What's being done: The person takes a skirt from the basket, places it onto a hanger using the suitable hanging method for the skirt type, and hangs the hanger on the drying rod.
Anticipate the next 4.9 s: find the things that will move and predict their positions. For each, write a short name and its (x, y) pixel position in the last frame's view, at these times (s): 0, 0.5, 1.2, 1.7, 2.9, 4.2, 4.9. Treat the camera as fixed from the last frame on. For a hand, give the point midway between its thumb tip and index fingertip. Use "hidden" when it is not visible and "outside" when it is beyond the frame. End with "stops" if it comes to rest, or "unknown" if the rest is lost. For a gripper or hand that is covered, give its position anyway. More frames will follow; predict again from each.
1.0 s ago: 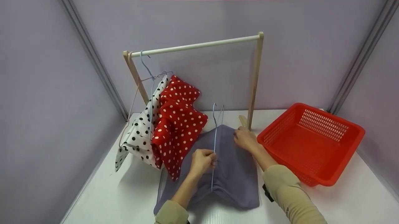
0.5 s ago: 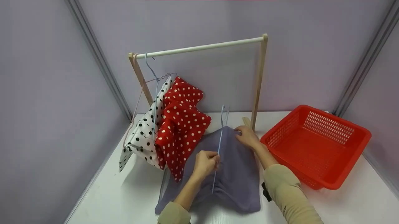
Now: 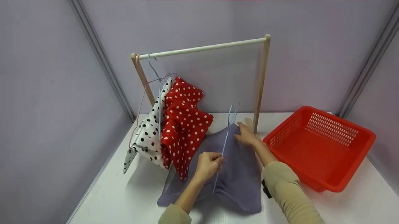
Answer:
light blue wire hanger: (224, 149) (221, 150) (219, 147) (216, 145) (216, 143) (210, 104) (199, 93)
purple skirt: (227, 172) (227, 172) (228, 165) (227, 164) (225, 160) (219, 136) (206, 129)
left hand: (222, 161) (220, 160) (219, 158) (217, 155) (218, 151) (212, 115) (201, 99)
right hand: (236, 128) (235, 127) (248, 132) (244, 133) (232, 152) (286, 174) (286, 175)

